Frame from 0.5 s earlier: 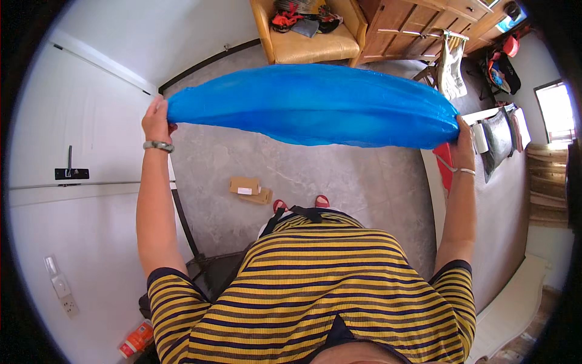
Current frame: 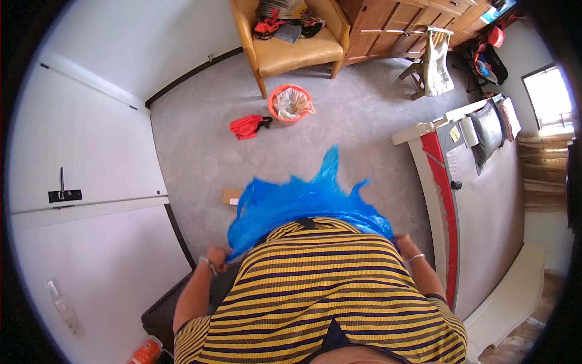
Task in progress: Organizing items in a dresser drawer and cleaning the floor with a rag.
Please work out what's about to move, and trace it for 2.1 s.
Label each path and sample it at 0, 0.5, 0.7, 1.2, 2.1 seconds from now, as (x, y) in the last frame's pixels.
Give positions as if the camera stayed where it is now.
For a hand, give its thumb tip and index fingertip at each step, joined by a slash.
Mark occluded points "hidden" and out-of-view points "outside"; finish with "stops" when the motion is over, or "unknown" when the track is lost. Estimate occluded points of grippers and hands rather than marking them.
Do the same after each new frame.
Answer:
blue plastic bag: (305, 198) (303, 206) (306, 204) (315, 151) (342, 189)
left hand: (233, 255)/(232, 248) (250, 260)/(251, 256) (245, 252)/(246, 250) (200, 153)/(199, 154) (338, 209)/(343, 196)
right hand: (397, 237)/(395, 238) (363, 259)/(362, 259) (370, 253)/(368, 252) (413, 153)/(415, 151) (348, 139)/(339, 118)

